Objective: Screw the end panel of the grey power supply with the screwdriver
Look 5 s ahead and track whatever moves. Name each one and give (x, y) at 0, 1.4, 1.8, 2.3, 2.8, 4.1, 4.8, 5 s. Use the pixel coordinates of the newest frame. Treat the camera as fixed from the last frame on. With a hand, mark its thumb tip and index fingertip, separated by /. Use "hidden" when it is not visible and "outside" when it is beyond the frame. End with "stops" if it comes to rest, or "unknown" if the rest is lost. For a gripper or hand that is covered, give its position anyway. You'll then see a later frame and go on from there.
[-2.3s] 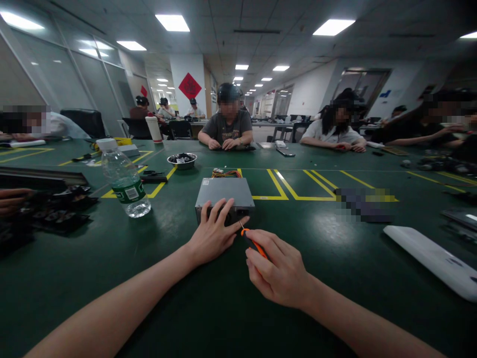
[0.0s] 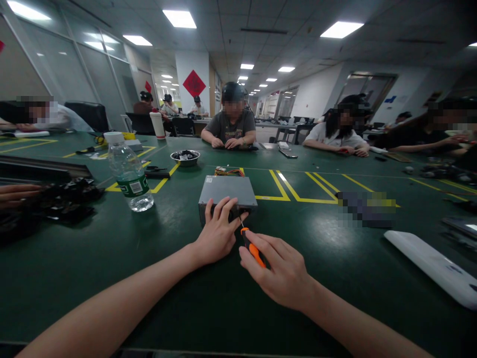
orange and black screwdriver: (250, 243) (253, 246) (252, 244) (252, 246) (251, 245) (254, 241) (279, 240) (277, 240)
left hand: (234, 231)/(248, 213) (229, 232)/(247, 214) (230, 232)/(247, 215) (230, 233)/(247, 214) (226, 217)/(235, 208) (234, 210)/(237, 203) (231, 219)/(242, 207) (233, 224)/(245, 214)
right hand: (249, 262)/(241, 255) (253, 264)/(245, 256) (251, 262)/(244, 255) (250, 262)/(242, 256) (249, 261)/(241, 258) (252, 252)/(246, 251) (278, 245)/(279, 252) (275, 244)/(276, 251)

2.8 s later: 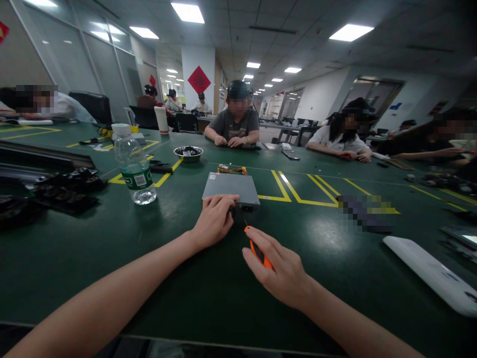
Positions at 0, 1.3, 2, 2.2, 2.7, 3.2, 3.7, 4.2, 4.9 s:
orange and black screwdriver: (254, 242) (256, 239) (282, 238) (280, 238) (278, 236) (264, 243) stops
left hand: (229, 214)/(238, 206) (237, 207)/(240, 201) (234, 216)/(245, 205) (235, 221)/(247, 212) (236, 223)/(248, 212) (233, 224)/(248, 212) (231, 224)/(248, 212) (232, 225)/(249, 213) (236, 225)/(249, 213)
right hand: (251, 258)/(243, 253) (254, 249)/(248, 247) (281, 243)/(281, 250) (278, 242)/(278, 249) (276, 242)/(276, 247) (260, 259)/(248, 251) (263, 261)/(253, 252) (262, 263)/(252, 251) (257, 259)/(253, 266)

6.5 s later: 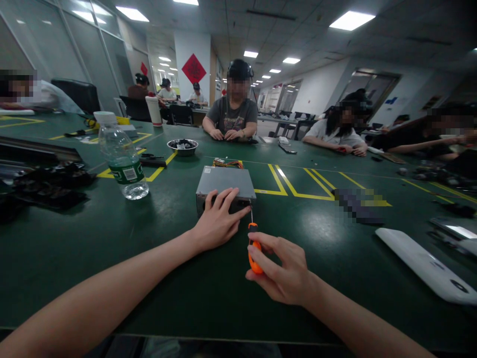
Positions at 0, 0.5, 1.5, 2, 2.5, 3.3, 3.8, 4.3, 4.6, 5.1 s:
orange and black screwdriver: (253, 240) (259, 238) (255, 243) (257, 238) (265, 235) (270, 233) (271, 234) (267, 236) (274, 232) (270, 241)
right hand: (251, 274)/(249, 254) (261, 272)/(252, 251) (248, 275)/(252, 261) (253, 262)/(255, 253) (262, 250)/(253, 246) (264, 241)/(260, 242) (267, 238)/(259, 237) (260, 243)/(251, 240) (270, 237)/(262, 234) (265, 245)/(258, 246)

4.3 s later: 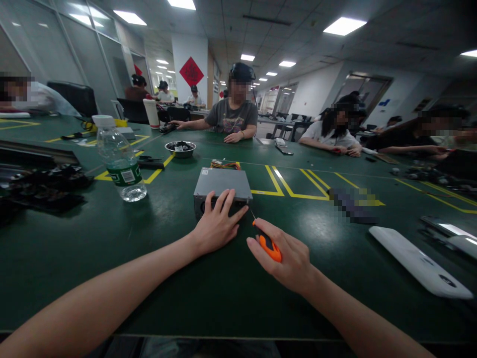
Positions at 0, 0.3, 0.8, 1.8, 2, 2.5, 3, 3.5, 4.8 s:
orange and black screwdriver: (262, 235) (268, 231) (265, 239) (271, 236) (271, 235) (267, 234) (271, 233) (285, 232) (269, 231)
right hand: (255, 241)/(246, 238) (265, 236)/(257, 233) (260, 243)/(253, 244) (268, 242)/(263, 242) (269, 241)/(264, 242) (266, 242)/(260, 241) (269, 240)/(262, 241) (278, 239)/(275, 238) (265, 236)/(259, 238)

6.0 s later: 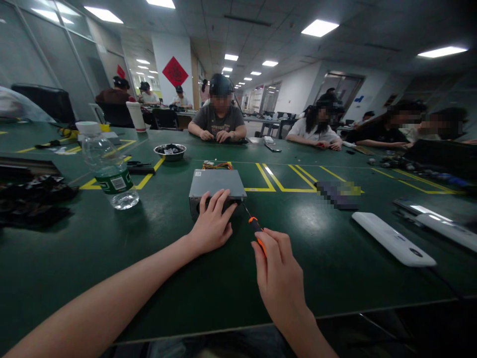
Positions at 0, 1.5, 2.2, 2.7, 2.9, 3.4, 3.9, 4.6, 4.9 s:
orange and black screwdriver: (258, 232) (260, 235) (262, 234) (260, 233) (261, 233) (261, 236) (264, 238) (246, 231) (246, 232)

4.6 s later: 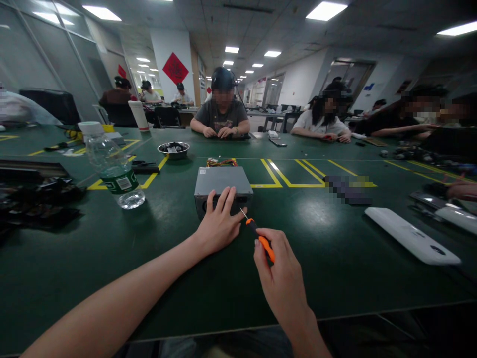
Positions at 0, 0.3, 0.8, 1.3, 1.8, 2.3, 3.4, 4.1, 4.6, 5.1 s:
left hand: (240, 222)/(247, 210) (240, 224)/(244, 210) (239, 223)/(246, 206) (238, 222)/(244, 203) (232, 222)/(244, 204) (229, 204)/(234, 191) (229, 202)/(234, 193) stops
right hand: (262, 243)/(255, 234) (262, 243)/(256, 233) (251, 248)/(245, 233) (252, 244)/(244, 230) (253, 244)/(251, 229) (251, 246)/(250, 233) (251, 246)/(248, 234) (254, 246)/(251, 235) (252, 245)/(251, 240) (253, 245)/(254, 241)

